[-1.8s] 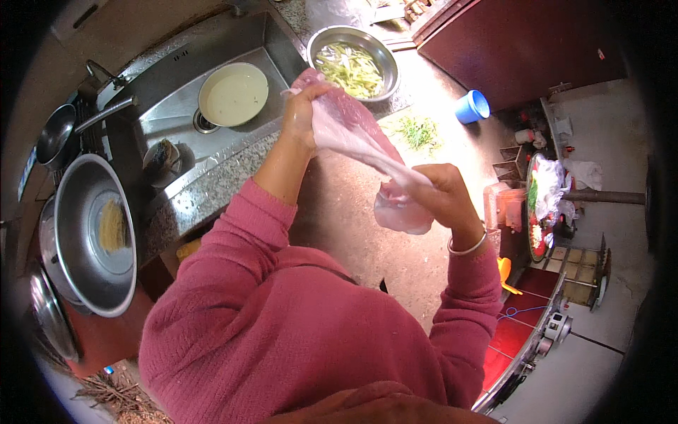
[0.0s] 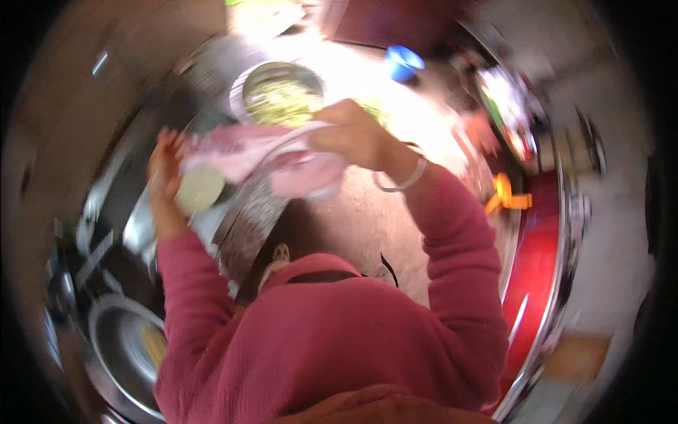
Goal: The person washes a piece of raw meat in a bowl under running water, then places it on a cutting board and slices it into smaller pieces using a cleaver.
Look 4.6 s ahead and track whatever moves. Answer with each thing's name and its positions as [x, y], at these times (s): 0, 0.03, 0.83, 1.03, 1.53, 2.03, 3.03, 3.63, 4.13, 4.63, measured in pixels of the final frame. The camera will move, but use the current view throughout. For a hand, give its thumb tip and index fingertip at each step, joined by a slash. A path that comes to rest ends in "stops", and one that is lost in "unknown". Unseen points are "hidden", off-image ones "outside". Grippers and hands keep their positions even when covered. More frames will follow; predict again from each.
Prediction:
raw pork piece: [265, 157] [295, 158] [451, 326] [436, 360] [415, 414] outside outside outside outside outside
left hand: [177, 125]/[190, 127] [178, 129]/[189, 130] [397, 152]/[398, 146] [425, 182]/[421, 178] [475, 285]/[474, 281] [477, 296]/[478, 290] [468, 381]/[467, 378] [467, 415]/[467, 414] outside outside
right hand: [313, 151]/[307, 144] [331, 146]/[324, 142] [459, 325]/[457, 320] [444, 364]/[442, 358] outside outside outside outside outside outside

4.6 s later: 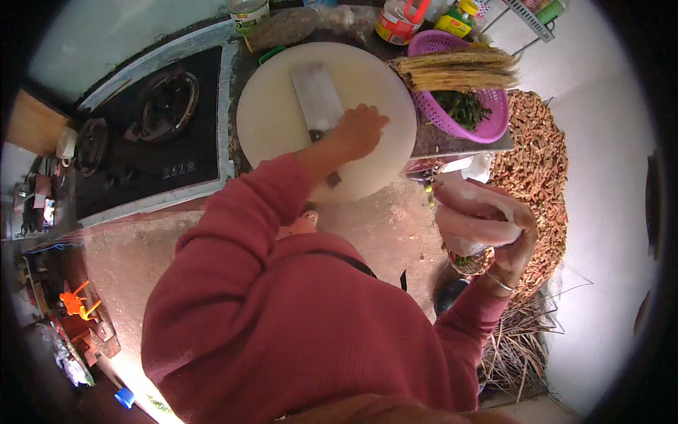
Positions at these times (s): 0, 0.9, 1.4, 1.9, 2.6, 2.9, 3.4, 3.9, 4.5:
raw pork piece: [472, 215] [347, 87] [316, 114] [318, 115] [325, 114] [317, 113] [324, 117] [326, 112] [339, 108]
cleaver with dark handle: [318, 104] [293, 118] [252, 130] [260, 119] [255, 122] stops
left hand: [375, 133]/[382, 125] [280, 172]/[266, 152] [251, 193]/[236, 173] [249, 177]/[233, 154] [252, 162]/[242, 151] [254, 163]/[243, 153] [254, 164]/[245, 152] [257, 165]/[246, 162] [261, 167]/[248, 160]
right hand: [523, 214]/[502, 192] [339, 54]/[340, 53] [348, 123]/[337, 95] [358, 133]/[349, 109] [358, 127]/[346, 112] [346, 135]/[334, 110] [357, 141]/[345, 117] [353, 118]/[339, 91] [320, 86]/[316, 77]

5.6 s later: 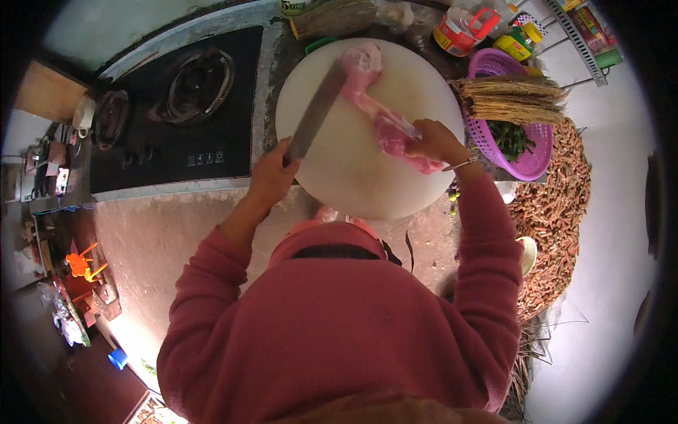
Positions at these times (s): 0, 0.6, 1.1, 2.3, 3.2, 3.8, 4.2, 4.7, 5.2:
raw pork piece: [381, 114] [362, 106] [361, 111] [366, 109] [377, 114] [336, 105] [338, 116] [365, 116] [379, 114]
cleaver with dark handle: [317, 111] [369, 100] [377, 102] [312, 73] [299, 102] [289, 102] [301, 104] [307, 105] [298, 103]
left hand: [298, 159]/[293, 139] [321, 135]/[327, 119] [332, 116]/[340, 107] [292, 114]/[281, 111] [284, 144]/[275, 138] [283, 146]/[275, 142] [288, 152]/[279, 150] [289, 150]/[280, 142] [284, 150]/[275, 141]
right hand: [409, 152]/[413, 135] [378, 139]/[374, 130] [366, 143]/[364, 140] [393, 126]/[392, 124] [405, 124]/[406, 118] [371, 84]/[358, 67] [357, 77]/[343, 67] [408, 109]/[410, 93] [329, 124]/[328, 97]

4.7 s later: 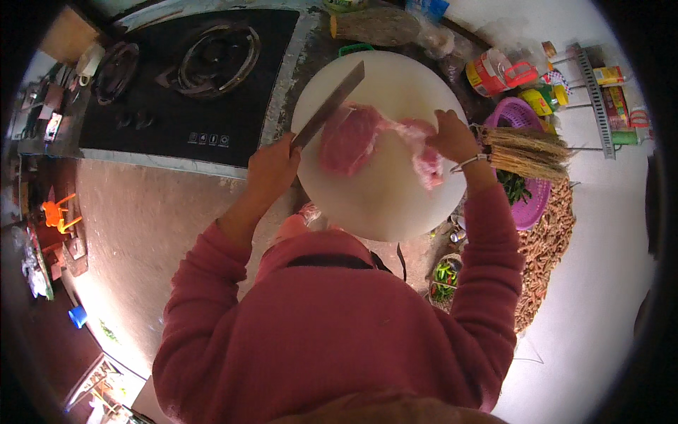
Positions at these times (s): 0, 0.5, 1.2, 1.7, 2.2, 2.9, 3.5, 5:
raw pork piece: [381, 132] [396, 135] [386, 124] [382, 105] [381, 100] [375, 102] [373, 112] [420, 158]
cleaver with dark handle: [327, 108] [318, 103] [316, 102] [317, 102] [312, 102] [308, 101] [311, 102] [363, 112]
left hand: [299, 149]/[290, 139] [293, 148]/[285, 136] [291, 147]/[283, 137] [291, 147]/[283, 136] [292, 150]/[284, 135] [290, 150]/[283, 143] [288, 148]/[282, 141] [320, 142]/[314, 137]
right hand: [426, 137]/[431, 121] [346, 133]/[352, 106] [421, 147]/[427, 145] [420, 109]/[429, 93] [358, 112]/[364, 110] [382, 92]/[375, 92] [420, 95]/[413, 89] [444, 158]/[434, 148]

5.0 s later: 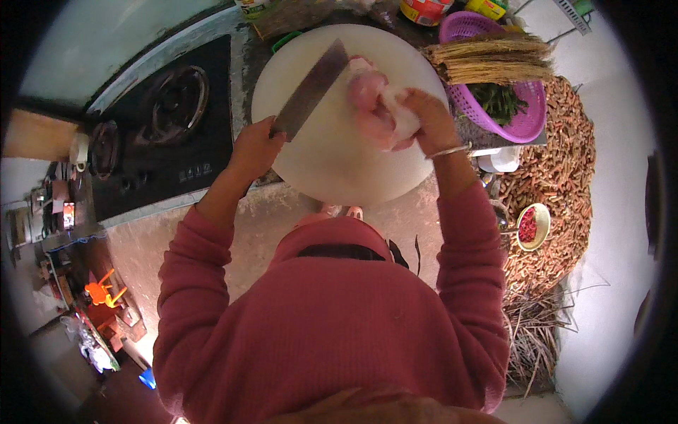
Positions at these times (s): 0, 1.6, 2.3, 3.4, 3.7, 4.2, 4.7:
raw pork piece: [380, 108] [366, 93] [360, 95] [344, 113] [339, 114] [342, 104] [367, 125]
cleaver with dark handle: [310, 91] [300, 96] [271, 103] [368, 117] [356, 123] [377, 111] [328, 89]
left hand: [282, 134]/[278, 132] [265, 121]/[268, 113] [229, 126]/[228, 125] [329, 144]/[333, 126] [313, 153]/[317, 133] [333, 132]/[340, 117] [300, 132]/[296, 126]
right hand: [402, 97]/[391, 93] [366, 76]/[359, 75] [360, 85]/[360, 89] [350, 154]/[349, 151] [368, 138]/[366, 131] [365, 166]/[362, 166] [393, 151]/[391, 149]

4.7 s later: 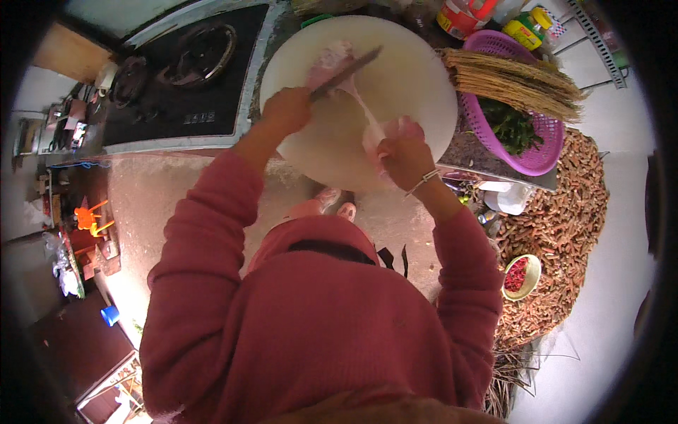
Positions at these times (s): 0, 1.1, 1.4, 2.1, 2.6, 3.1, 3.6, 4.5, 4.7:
raw pork piece: [369, 114] [392, 87] [345, 74] [338, 85] [331, 88] [326, 89] [328, 87] [347, 93] [341, 88]
cleaver with dark handle: [343, 74] [313, 66] [312, 67] [351, 110] [344, 115] [345, 115] [372, 111] [327, 67] [309, 62]
left hand: [305, 107]/[303, 101] [295, 105]/[290, 104] [295, 106]/[289, 103] [302, 137]/[307, 128] [301, 131]/[304, 124] [297, 138]/[299, 130] [322, 125]/[330, 116] [300, 108]/[294, 109] [289, 107]/[285, 109]
right hand: [388, 146]/[387, 145] [421, 84]/[418, 74] [356, 86]/[358, 77] [354, 130]/[352, 130] [343, 120]/[346, 119] [347, 123]/[344, 119] [346, 139]/[347, 133] [379, 141]/[380, 138] [370, 118]/[377, 112]

